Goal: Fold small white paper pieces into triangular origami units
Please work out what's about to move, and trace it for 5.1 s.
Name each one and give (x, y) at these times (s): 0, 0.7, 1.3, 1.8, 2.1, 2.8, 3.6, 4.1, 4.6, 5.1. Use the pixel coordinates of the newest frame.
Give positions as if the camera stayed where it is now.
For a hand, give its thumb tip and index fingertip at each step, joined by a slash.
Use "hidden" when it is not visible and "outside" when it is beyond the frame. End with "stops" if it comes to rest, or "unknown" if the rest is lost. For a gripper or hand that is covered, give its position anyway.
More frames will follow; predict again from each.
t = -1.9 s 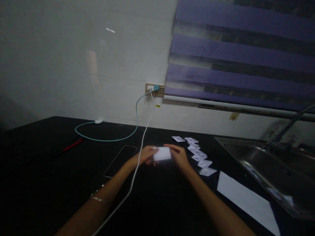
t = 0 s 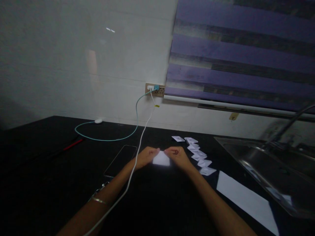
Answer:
small white folded paper: (161, 159) (162, 151) (163, 151) (164, 155) (165, 155) (167, 150) (167, 152) (169, 151) (167, 148) (167, 149)
left hand: (161, 149)/(155, 159) (158, 145)/(158, 157) (162, 151)/(164, 152) (167, 151)/(164, 160) (166, 149)/(167, 156) (165, 151)/(169, 151) (166, 152)/(165, 160) (167, 150)/(166, 159) (163, 148)/(162, 155) (164, 149)/(160, 156)
right hand: (165, 151)/(164, 155) (159, 161)/(160, 146) (167, 150)/(164, 149) (169, 148)/(166, 149) (169, 148)/(166, 148) (170, 146)/(168, 147) (170, 146)/(170, 147) (170, 144)/(175, 143) (167, 149)/(170, 142) (167, 150)/(168, 146)

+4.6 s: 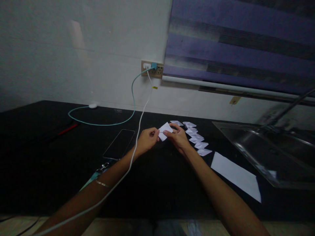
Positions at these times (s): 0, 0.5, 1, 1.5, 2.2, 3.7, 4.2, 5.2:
small white folded paper: (165, 131) (165, 132) (162, 127) (160, 133) (162, 134) (162, 135) (159, 136) (157, 137)
left hand: (161, 131)/(160, 138) (162, 132)/(158, 139) (160, 127)/(159, 133) (158, 129)/(157, 127) (159, 129)/(161, 132) (164, 136)/(161, 139) (158, 131)/(159, 133) (157, 132)/(157, 134)
right hand: (165, 132)/(168, 126) (165, 133)/(166, 130) (165, 132)/(164, 135) (170, 128)/(164, 130) (165, 131)/(164, 129) (165, 130)/(164, 130) (163, 137)/(157, 132) (162, 140)/(154, 137)

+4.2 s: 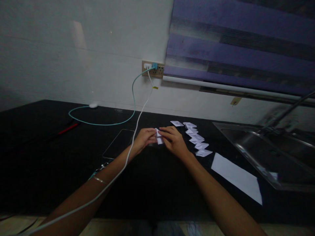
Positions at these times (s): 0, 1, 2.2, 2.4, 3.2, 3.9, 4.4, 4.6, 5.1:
right hand: (164, 138)/(157, 132) (162, 140)/(154, 137) (161, 138)/(154, 134) (160, 139)/(154, 135) (160, 139)/(154, 135) (160, 133)/(160, 132) (160, 133)/(160, 141) (163, 130)/(161, 136) (164, 130)/(162, 139)

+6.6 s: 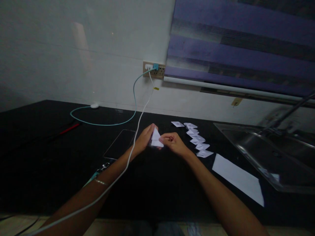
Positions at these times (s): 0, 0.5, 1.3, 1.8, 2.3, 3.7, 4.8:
small white folded paper: (156, 138) (158, 135) (155, 144) (155, 143) (156, 143) (163, 139) (159, 129)
left hand: (155, 125)/(158, 133) (160, 131)/(159, 132) (158, 130)/(155, 139) (157, 130)/(155, 137) (160, 131)/(161, 133) (164, 137)/(160, 146) (158, 130)/(156, 138)
right hand: (160, 139)/(159, 144) (160, 135)/(158, 133) (158, 140)/(158, 140) (155, 140)/(155, 136) (157, 139)/(158, 139) (165, 131)/(167, 128) (161, 135)/(164, 124)

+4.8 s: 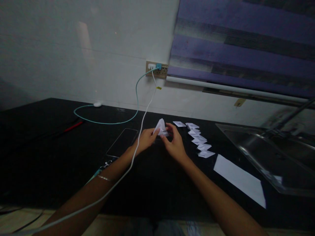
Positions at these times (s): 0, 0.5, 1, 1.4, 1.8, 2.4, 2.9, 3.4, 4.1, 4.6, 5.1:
small white folded paper: (161, 128) (162, 132) (164, 133) (161, 139) (158, 132) (161, 139) (163, 142) (162, 141) (163, 139) (162, 140) (162, 137)
left hand: (160, 130)/(158, 137) (162, 130)/(161, 137) (162, 131)/(160, 139) (162, 130)/(160, 138) (155, 123)/(154, 132) (161, 140)/(158, 136) (164, 143)/(162, 141) (162, 139)/(161, 139) (164, 137)/(159, 136) (164, 139)/(160, 143) (162, 135)/(162, 133)
right hand: (163, 135)/(166, 124) (167, 132)/(165, 129) (163, 134)/(162, 133) (159, 140)/(158, 141) (160, 139)/(161, 139) (166, 139)/(165, 137) (165, 141)/(165, 140) (166, 141)/(163, 138) (166, 138)/(164, 136) (166, 139)/(164, 137) (167, 136)/(165, 135)

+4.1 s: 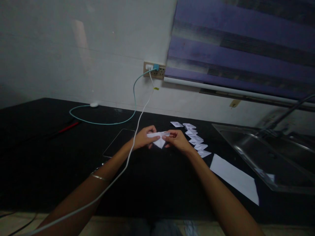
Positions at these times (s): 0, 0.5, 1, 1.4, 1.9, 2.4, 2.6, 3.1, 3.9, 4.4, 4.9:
small white folded paper: (160, 139) (160, 140) (159, 137) (160, 137) (159, 137) (158, 139) (158, 139) (158, 137) (158, 133) stops
left hand: (161, 138)/(157, 136) (162, 139)/(157, 143) (159, 136)/(159, 133) (158, 137)/(159, 132) (156, 136)/(158, 134) (159, 135)/(160, 133) (159, 135)/(160, 133) (159, 134)/(159, 132) (155, 127)/(157, 122) (161, 133)/(162, 134) (161, 135)/(159, 138)
right hand: (163, 138)/(162, 136) (164, 139)/(162, 137) (165, 136)/(162, 135) (165, 136)/(162, 132) (165, 137)/(161, 134) (161, 137)/(161, 135) (161, 136)/(161, 134) (161, 136)/(162, 133) (165, 134)/(161, 131) (167, 135)/(164, 125) (162, 135)/(161, 134)

